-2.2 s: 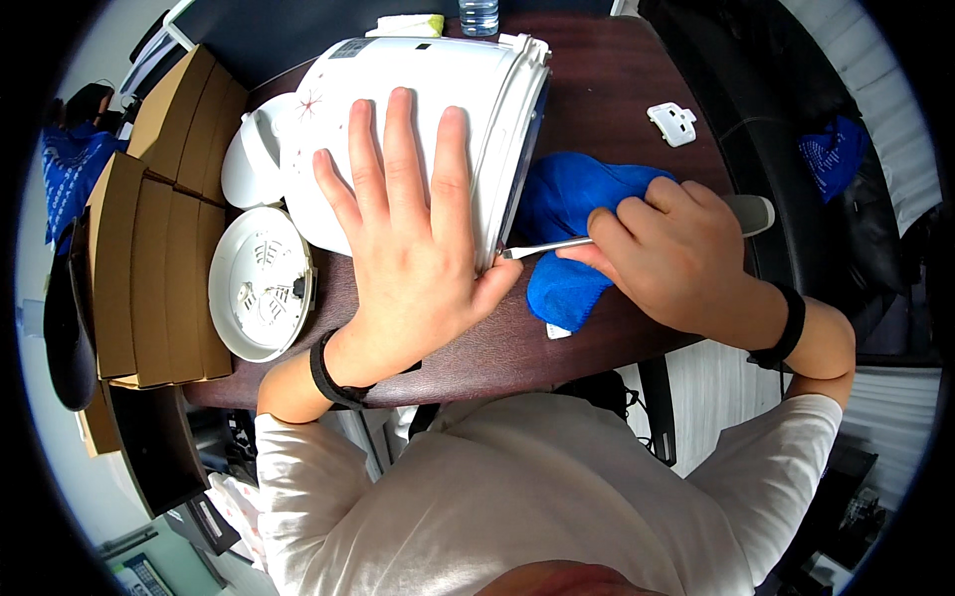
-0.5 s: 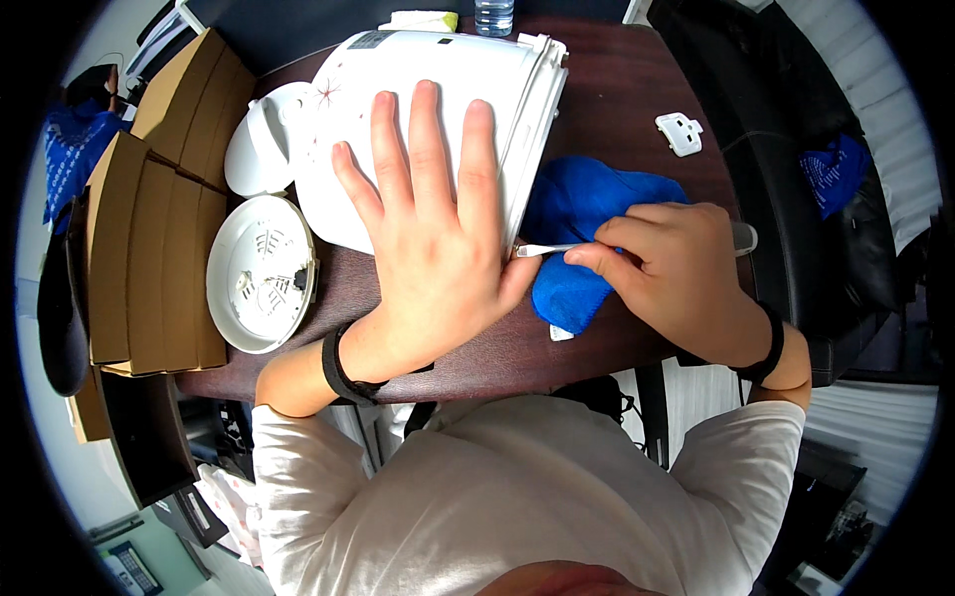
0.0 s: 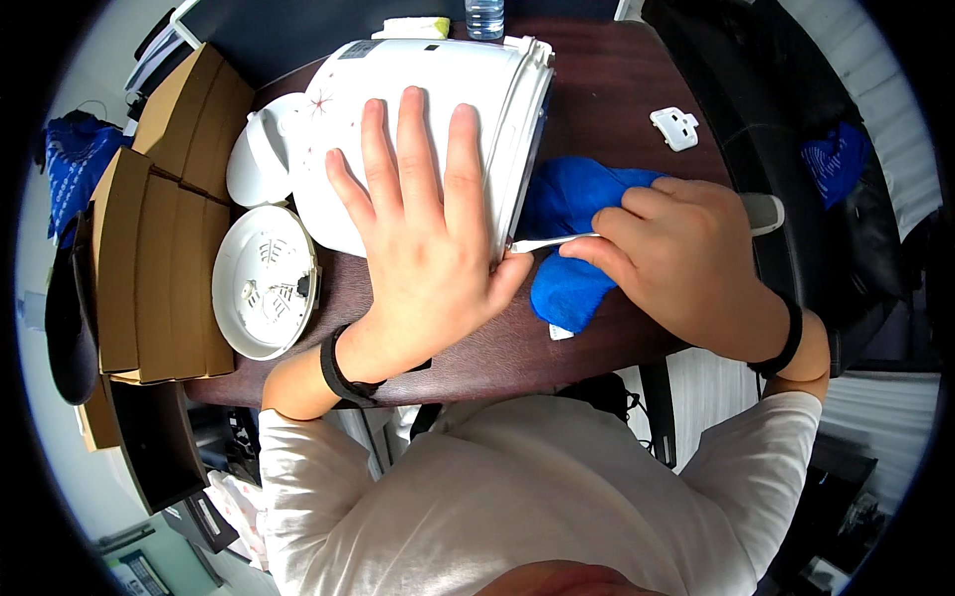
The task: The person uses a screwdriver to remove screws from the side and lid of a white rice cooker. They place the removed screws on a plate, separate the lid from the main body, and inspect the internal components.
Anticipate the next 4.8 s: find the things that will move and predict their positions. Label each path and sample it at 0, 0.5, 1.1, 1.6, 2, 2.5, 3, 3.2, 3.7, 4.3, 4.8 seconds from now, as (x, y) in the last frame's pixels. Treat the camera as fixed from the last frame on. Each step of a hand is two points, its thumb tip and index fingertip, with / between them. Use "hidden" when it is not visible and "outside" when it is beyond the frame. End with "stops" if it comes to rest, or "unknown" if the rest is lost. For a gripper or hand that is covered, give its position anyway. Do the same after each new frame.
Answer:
flathead screwdriver with grey and white handle: (654, 228) (623, 250) (591, 298) (631, 232) (629, 236) (623, 234) (610, 247) (597, 262) (589, 275) (622, 229) (620, 246)
right hand: (573, 257)/(621, 246) (555, 262)/(593, 267) (553, 272)/(591, 320) (565, 261)/(613, 248) (568, 267)/(611, 250) (556, 265)/(599, 249) (547, 266)/(586, 270) (537, 268)/(578, 294) (541, 268)/(588, 308) (547, 257)/(599, 242) (542, 265)/(594, 263)

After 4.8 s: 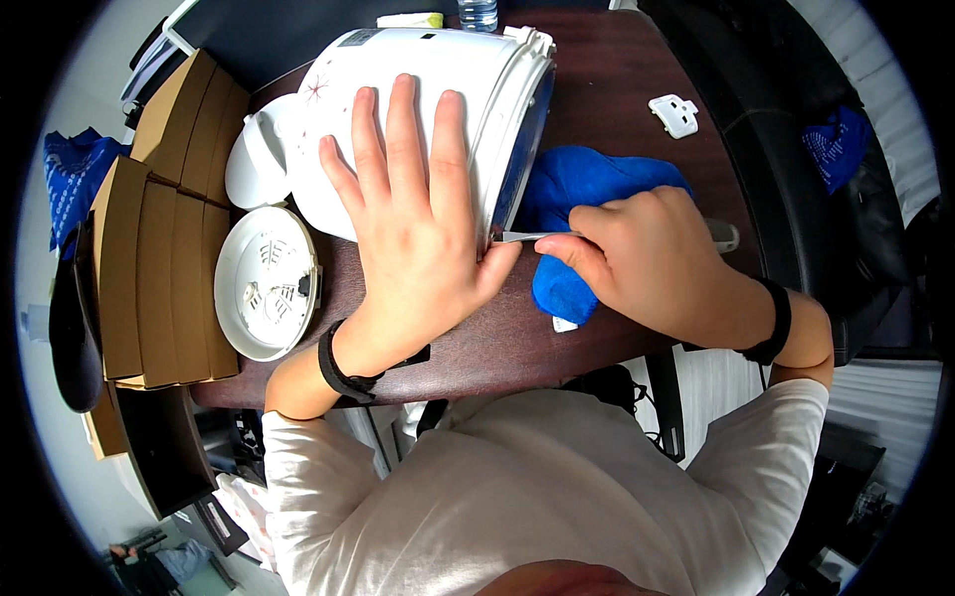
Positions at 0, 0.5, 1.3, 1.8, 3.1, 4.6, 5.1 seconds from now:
flathead screwdriver with grey and white handle: (621, 235) (588, 296) (626, 235) (614, 233) (594, 272) (584, 243) (570, 275)
right hand: (541, 256)/(595, 253) (530, 255)/(598, 305) (562, 255)/(613, 256) (544, 256)/(598, 250) (542, 256)/(605, 294) (521, 238)/(592, 266) (518, 234)/(585, 271)

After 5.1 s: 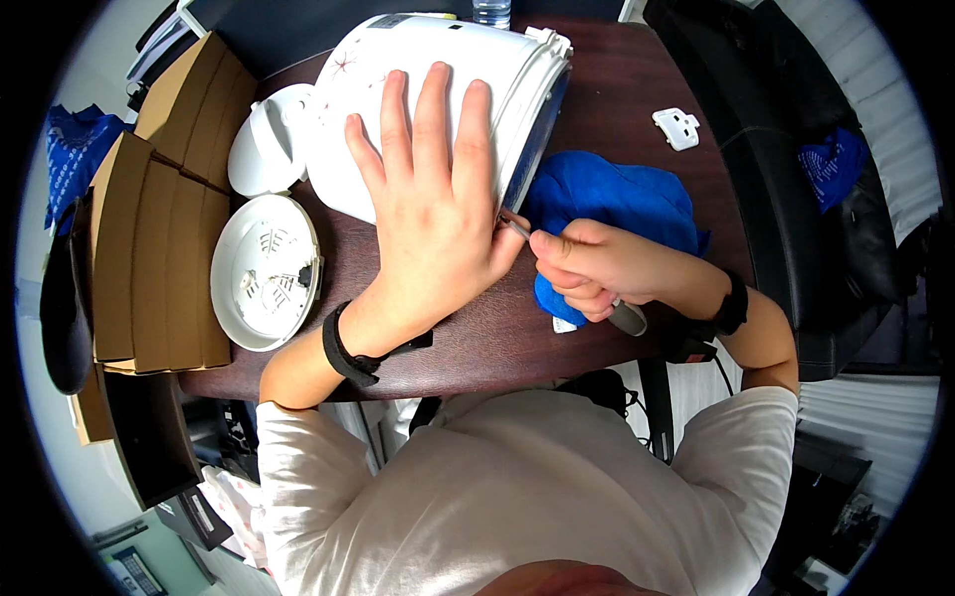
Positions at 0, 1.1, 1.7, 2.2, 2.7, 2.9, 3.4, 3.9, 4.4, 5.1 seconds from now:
white rice cooker with silver lid: (437, 121) (443, 120) (439, 129) (440, 137) (435, 145) (422, 153) (400, 136) (397, 130) (398, 128) (402, 124)
flathead screwdriver with grey and white handle: (576, 276) (632, 190) (656, 206) (626, 231) (618, 229) (605, 240) (584, 216) (583, 210) (592, 204) (586, 184)
left hand: (492, 211)/(479, 81) (487, 218)/(476, 90) (479, 236)/(458, 105) (486, 219)/(448, 91) (467, 218)/(458, 106) (459, 226)/(453, 105) (443, 202)/(423, 98) (443, 198)/(428, 98) (449, 200)/(433, 101) (447, 196)/(442, 88)
right hand: (528, 233)/(590, 272) (613, 208)/(617, 176) (650, 226)/(659, 199) (625, 259)/(633, 221) (619, 247)/(613, 235) (592, 252)/(600, 251) (571, 224)/(601, 232) (571, 217)/(601, 226) (577, 212)/(608, 218) (575, 190)/(606, 202)

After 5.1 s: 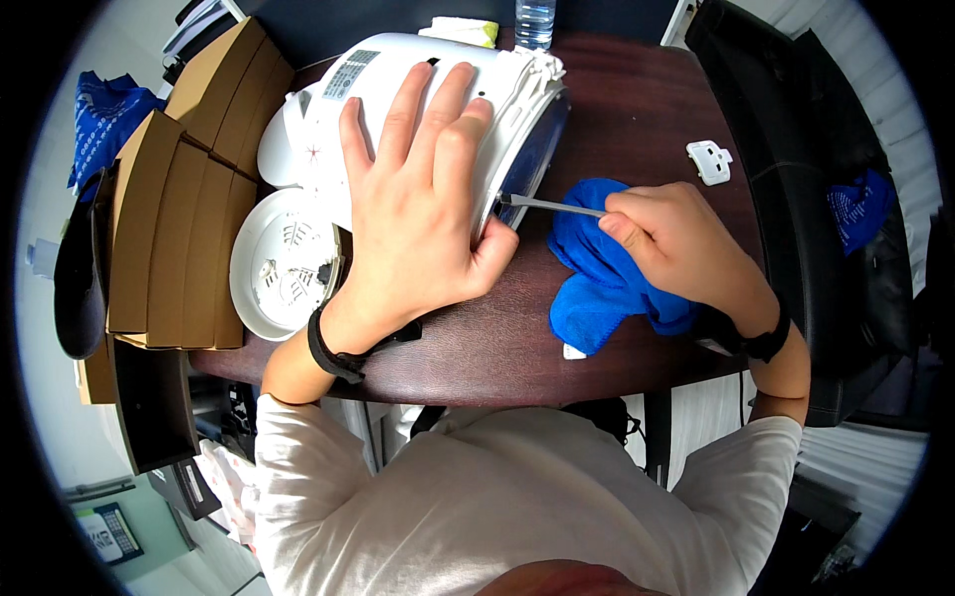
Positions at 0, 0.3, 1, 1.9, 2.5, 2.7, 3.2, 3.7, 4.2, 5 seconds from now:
white rice cooker with silver lid: (433, 140) (429, 143) (435, 135) (434, 135) (439, 136) (438, 146) (450, 135) (451, 128) (446, 137) (451, 144)
flathead screwdriver with grey and white handle: (612, 216) (589, 245) (614, 207) (595, 211) (620, 220) (665, 132) (683, 84) (733, 69) (705, 71) (694, 76)
left hand: (471, 216)/(475, 108) (469, 218)/(466, 115) (467, 206)/(476, 113) (474, 212)/(478, 121) (484, 198)/(470, 124) (475, 201)/(465, 124) (462, 181)/(478, 115) (440, 132)/(414, 54) (368, 65)/(397, 34) (421, 237)/(421, 203)
right hand: (600, 222)/(630, 237) (578, 251)/(606, 278) (596, 219)/(633, 209) (574, 218)/(609, 223) (590, 224)/(625, 235) (664, 119)/(650, 180) (726, 39)/(646, 66) (774, 44)/(711, 48) (714, 42)/(666, 77) (701, 49)/(655, 87)

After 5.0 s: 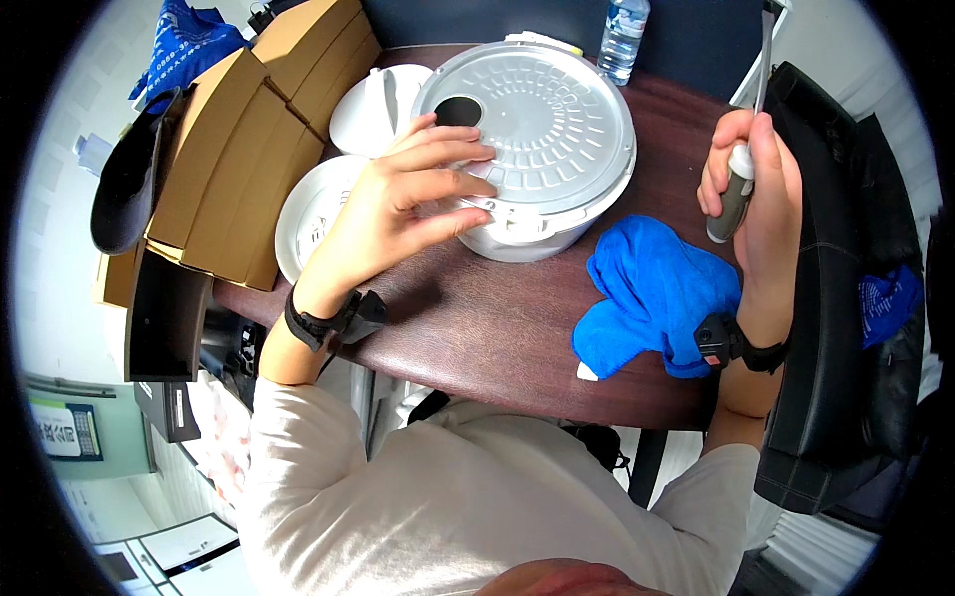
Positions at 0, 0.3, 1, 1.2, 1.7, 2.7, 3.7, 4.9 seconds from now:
flathead screwdriver with grey and white handle: (749, 137) (748, 136) (702, 137) (699, 135) (705, 132) (708, 127) (699, 131) (691, 146)
round white vented base plate: (318, 218) (318, 218) (318, 218) (318, 218) (318, 218) (318, 218) (328, 223) (362, 230)
left hand: (479, 227)/(486, 196) (486, 215)/(490, 195) (464, 34)/(479, 33) (476, 16)/(492, 13) (490, 129)/(495, 123) outside (367, 259)/(355, 226) (364, 315)/(363, 286)
right hand: (759, 114)/(714, 141) (755, 115)/(710, 142) (698, 128)/(686, 166) (692, 127)/(688, 167) (698, 125)/(694, 169) (700, 124)/(695, 163) (689, 124)/(690, 162) (682, 128)/(669, 131)

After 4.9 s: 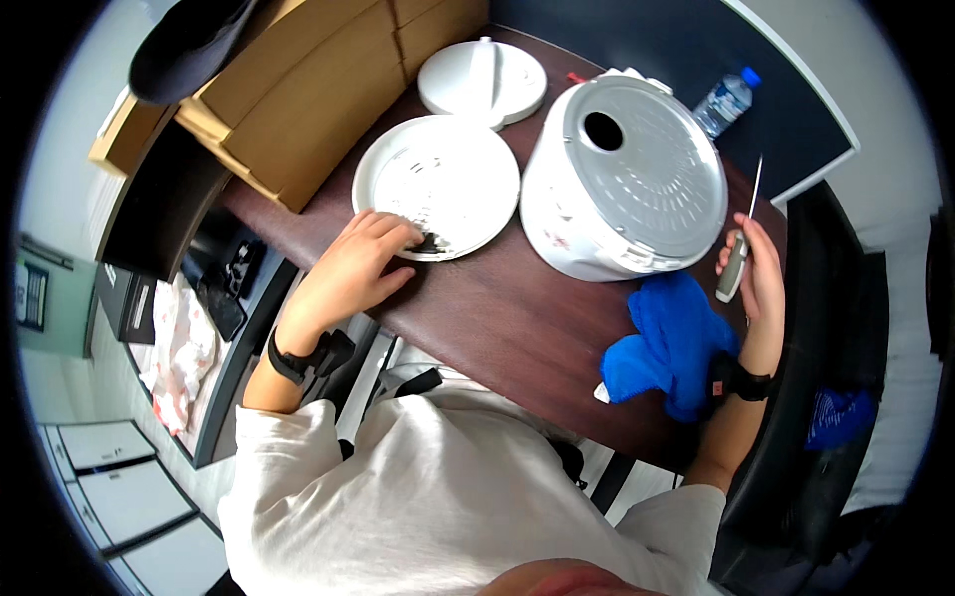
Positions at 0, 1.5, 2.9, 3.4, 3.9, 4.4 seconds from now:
white rice cooker with silver lid: (624, 179) (624, 179) (555, 133) (447, 149) (483, 149) (461, 154)
flathead screwdriver with grey and white handle: (745, 232) hidden hidden hidden hidden (667, 242)
round white vented base plate: (436, 188) (432, 197) (442, 269) stops
left hand: (403, 274)/(415, 244) (391, 265)/(394, 250) (533, 253)/(398, 41) (448, 281)/(312, 192) (413, 274)/(326, 182) (386, 254)/(365, 124)
right hand: (746, 216)/(731, 212) (729, 218)/(721, 210) (707, 53)/(632, 48) (551, 16)/(518, 47) (543, 33)/(516, 53) (601, 124)/(569, 112)

